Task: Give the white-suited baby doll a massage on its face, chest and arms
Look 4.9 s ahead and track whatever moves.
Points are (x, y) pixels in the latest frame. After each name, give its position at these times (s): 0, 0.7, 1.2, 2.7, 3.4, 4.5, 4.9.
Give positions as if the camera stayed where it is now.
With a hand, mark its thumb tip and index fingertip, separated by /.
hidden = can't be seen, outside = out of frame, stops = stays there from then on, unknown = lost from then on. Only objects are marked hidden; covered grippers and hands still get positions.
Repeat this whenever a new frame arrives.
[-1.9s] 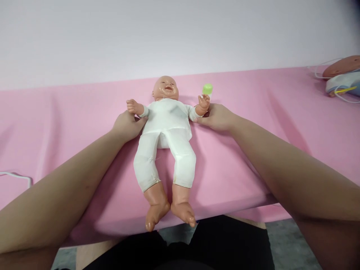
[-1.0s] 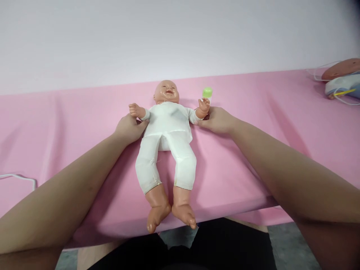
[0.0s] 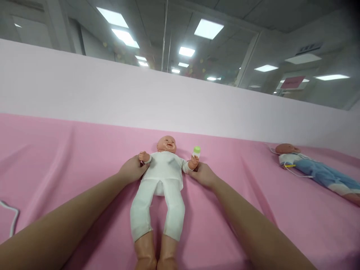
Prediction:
white-suited baby doll: (161, 180) (161, 180) (162, 180) (164, 180) (164, 182) (165, 192) (165, 194)
left hand: (149, 164)/(146, 166) (148, 164)/(145, 166) (149, 164)/(147, 166) (150, 163)/(149, 163) (153, 165)/(154, 163) (168, 139)/(166, 138) (168, 143)/(165, 141)
right hand: (188, 171)/(188, 168) (188, 171)/(188, 169) (188, 171)/(188, 166) (189, 166)/(191, 164) (187, 175)/(183, 168) (173, 141)/(170, 141) (173, 143)/(174, 142)

